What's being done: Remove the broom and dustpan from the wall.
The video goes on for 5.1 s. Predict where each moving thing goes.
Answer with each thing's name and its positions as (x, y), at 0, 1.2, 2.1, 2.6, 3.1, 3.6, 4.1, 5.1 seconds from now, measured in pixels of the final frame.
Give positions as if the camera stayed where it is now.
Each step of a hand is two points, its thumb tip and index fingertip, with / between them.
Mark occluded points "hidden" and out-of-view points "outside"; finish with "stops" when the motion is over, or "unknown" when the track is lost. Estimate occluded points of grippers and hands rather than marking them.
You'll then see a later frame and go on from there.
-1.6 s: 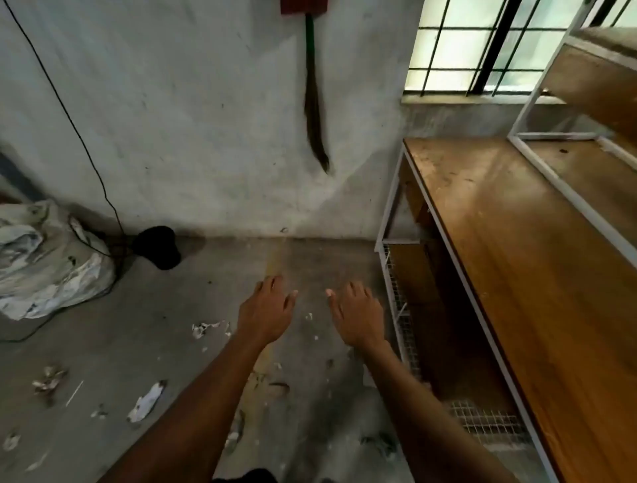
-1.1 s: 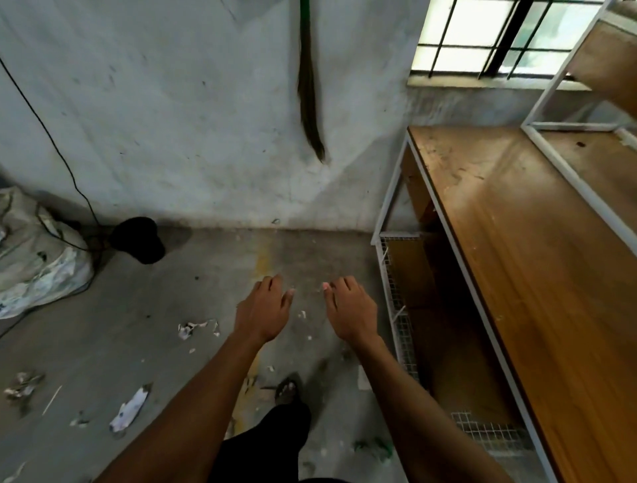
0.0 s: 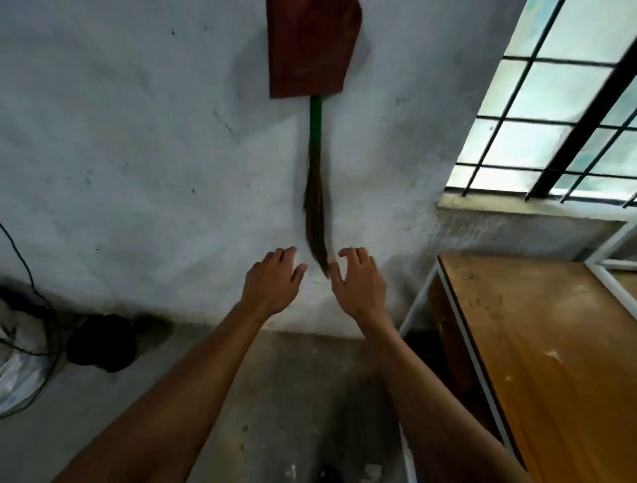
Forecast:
red plastic dustpan: (312, 45) (297, 5) outside outside outside outside outside outside
grass broom with green handle: (315, 149) (315, 149) (315, 149) (315, 149) (315, 149) (316, 146) (316, 159) (334, 96)
left hand: (304, 263)/(293, 248) outside outside outside outside (332, 63)/(344, 36) (314, 132)/(330, 112) (323, 71)/(331, 60)
right hand: (331, 258)/(341, 255) outside outside outside outside outside (399, 20)/(380, 30) (414, 25)/(395, 35)

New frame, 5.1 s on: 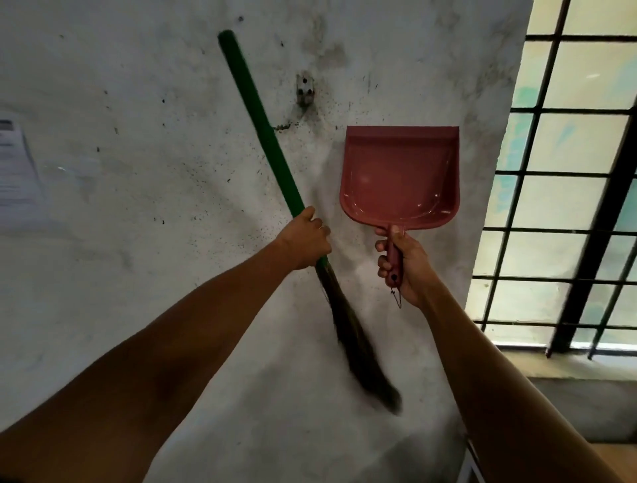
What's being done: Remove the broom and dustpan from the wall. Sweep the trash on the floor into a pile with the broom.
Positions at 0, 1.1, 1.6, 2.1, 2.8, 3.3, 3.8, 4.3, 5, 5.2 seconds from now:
red plastic dustpan: (400, 183) (238, 384) outside outside (95, 448) outside outside outside outside outside
grass broom with green handle: (321, 261) outside outside outside outside outside outside outside outside outside
left hand: (306, 260)/(314, 248) outside outside outside outside outside outside outside outside outside
right hand: (394, 228)/(376, 233) (254, 427)/(245, 446) outside outside (118, 455)/(124, 471) outside outside outside outside outside

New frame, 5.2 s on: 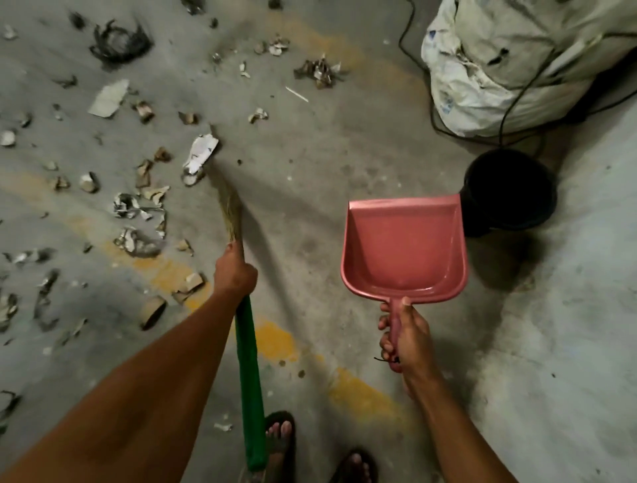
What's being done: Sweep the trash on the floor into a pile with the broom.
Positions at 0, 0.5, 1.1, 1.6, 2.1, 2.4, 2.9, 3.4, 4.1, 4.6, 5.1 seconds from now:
red plastic dustpan: (404, 254) (447, 178) (458, 108) (399, 82) (426, 31) (450, 17) (395, 25) outside outside outside outside
grass broom with green handle: (236, 254) (342, 215) (385, 157) (257, 154) (358, 76) (385, 96) (285, 74) (232, 61) (345, 14) outside (218, 45)
crumpled white paper piece: (201, 152) (190, 147) (190, 147) (191, 149) (170, 162) stops
crumpled brown paper wad: (317, 71) (317, 71) (317, 71) (317, 71) (317, 71) (317, 71) (250, 37) (141, 33) hidden hidden hidden
thin white stick: (297, 94) (297, 94) (297, 94) (236, 83) (218, 73) (218, 73) (218, 73) (157, 96) (162, 109) (162, 109) hidden
left hand: (245, 269)/(239, 253) (342, 257)/(333, 212) (380, 179)/(383, 160) (272, 167)/(261, 166) (367, 110)/(357, 88) (391, 92)/(394, 89) (303, 87)/(290, 89) (256, 83)/(234, 72) (340, 20)/(344, 22) (307, 11)/(294, 7) (245, 50)/(221, 53)
right hand: (404, 297)/(382, 308) (441, 232)/(405, 250) (460, 145)/(435, 159) (406, 114)/(386, 129) (433, 65)/(409, 85) (454, 48)/(429, 69) (400, 50)/(383, 67) (348, 13)/(334, 32) outside outside outside

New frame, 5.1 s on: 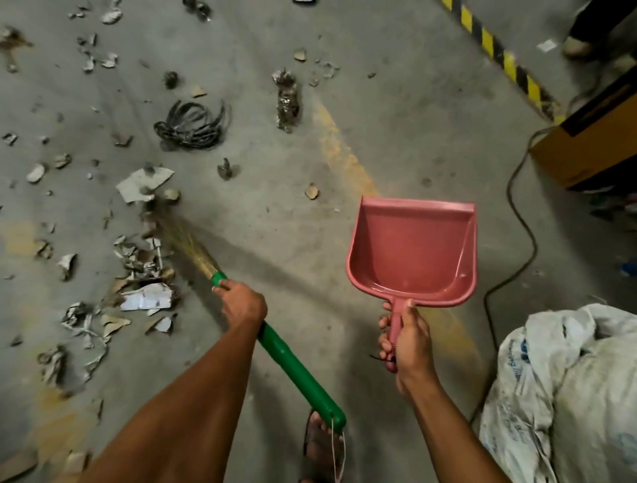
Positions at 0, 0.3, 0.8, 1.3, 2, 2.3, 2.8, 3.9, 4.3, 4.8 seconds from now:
red plastic dustpan: (413, 256) (415, 273) (401, 298) (353, 294) (454, 332) (435, 321) (422, 244) (367, 122) (338, 104) (406, 82)
grass broom with green handle: (218, 277) (286, 267) (312, 287) (190, 286) (381, 347) (300, 270) (296, 236) (252, 149) (211, 172) (330, 94)
coil of dark cord: (190, 125) (190, 125) (190, 125) (190, 125) (190, 125) (190, 125) (190, 125) (190, 124) (140, 146) (135, 159)
crushed dark shiny wrapper: (287, 102) (287, 102) (287, 102) (287, 102) (287, 102) (287, 102) (287, 102) (225, 91) (203, 101) (203, 101)
flat off-white paper scrap: (143, 183) (143, 183) (143, 183) (143, 183) (143, 183) (143, 183) (143, 183) (143, 183) (132, 187) (129, 193)
left hand: (248, 297)/(219, 285) (299, 319)/(282, 284) (310, 321)/(307, 292) (213, 322)/(192, 298) (364, 367)/(377, 345) (303, 302)/(297, 283) (306, 282)/(292, 252) (267, 170)/(255, 167) (239, 183)/(225, 187) (352, 133)/(332, 115)
right hand: (409, 301)/(382, 307) (404, 319)/(377, 323) (396, 343)/(371, 349) (352, 341)/(327, 349) (434, 377)/(405, 375) (419, 368)/(392, 369) (409, 292)/(381, 300) (368, 158)/(349, 171) (346, 141)/(327, 155) (411, 119)/(389, 134)

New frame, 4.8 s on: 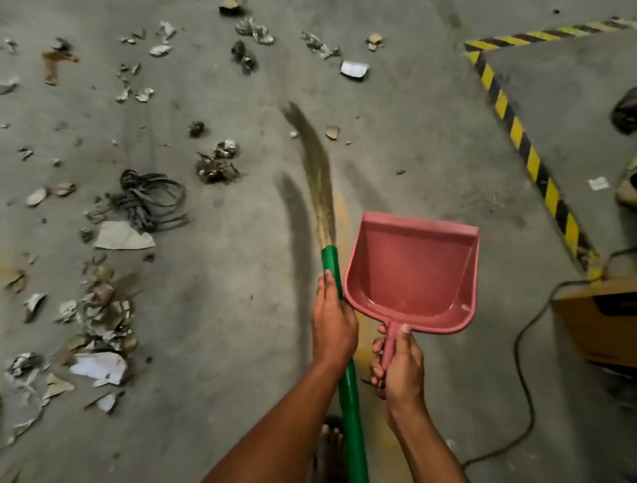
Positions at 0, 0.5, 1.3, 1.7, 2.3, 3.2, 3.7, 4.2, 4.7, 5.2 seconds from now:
red plastic dustpan: (412, 277) (478, 271) (385, 259) (342, 276) (278, 313) (152, 353) (112, 416) outside outside outside
grass broom with green handle: (328, 249) (403, 252) (217, 241) (258, 259) (147, 316) (96, 445) outside outside outside outside
crumpled white paper piece: (99, 367) (99, 367) (99, 367) (99, 367) (99, 367) (99, 367) (99, 367) (85, 381) (29, 429) (42, 412)
twisted white paper strip: (25, 369) (25, 369) (25, 369) (25, 369) (25, 369) (25, 369) (25, 369) (25, 369) outside (11, 379)
crushed dark shiny wrapper: (216, 167) (216, 167) (167, 172) (159, 181) (159, 181) hidden hidden hidden hidden hidden
flat off-white paper scrap: (123, 236) (123, 236) (123, 236) (123, 236) (123, 236) (103, 244) stops
left hand: (341, 302)/(324, 272) (395, 279)/(399, 266) (237, 264)/(224, 261) (268, 300)/(255, 278) (161, 352)/(149, 335) outside/(95, 475) outside outside outside outside
right hand: (405, 326)/(378, 331) (465, 313)/(439, 311) (382, 300)/(359, 306) (341, 321)/(318, 329) (282, 358)/(261, 371) (169, 396)/(165, 416) (132, 458)/(139, 474) outside outside outside

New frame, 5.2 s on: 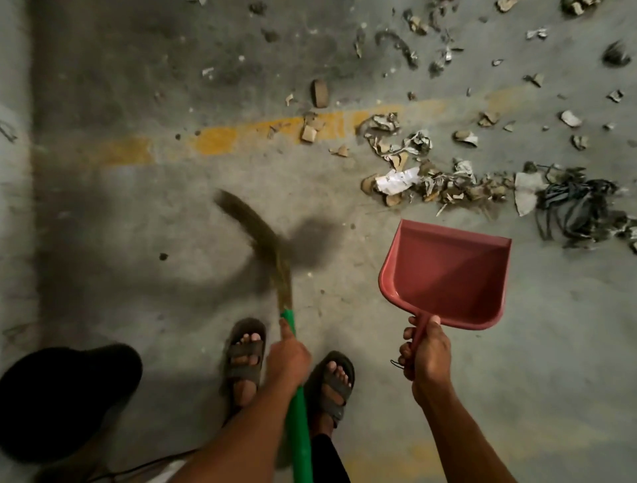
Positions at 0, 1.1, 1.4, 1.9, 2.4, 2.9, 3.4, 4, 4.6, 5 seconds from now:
red plastic dustpan: (446, 279) (298, 247) (277, 234) (265, 209) (355, 218) (363, 197) (280, 124) (302, 122) (359, 91) (248, 28)
grass broom with green handle: (287, 312) (237, 254) (226, 241) (177, 248) (248, 231) (286, 207) (162, 143) (148, 161) (297, 123) (108, 67)
brown cardboard tape core: (320, 94) (320, 94) (320, 94) (320, 94) (320, 94) (320, 94) (320, 94) (320, 94) (372, 47) outside
left hand: (296, 342)/(276, 313) (252, 288)/(230, 261) (236, 263)/(229, 249) (191, 251)/(161, 241) (259, 247)/(251, 232) (289, 232)/(278, 196) (172, 186)/(172, 165) (173, 192)/(170, 193) (273, 180)/(275, 149) (124, 131)/(108, 115)
right hand: (436, 318)/(407, 321) (251, 291)/(271, 291) (233, 286)/(253, 276) (262, 242)/(260, 260) (340, 239)/(333, 250) (346, 224)/(335, 237) (281, 163)/(258, 190) (307, 153)/(283, 181) (357, 123)/(333, 150) (247, 63)/(234, 97)

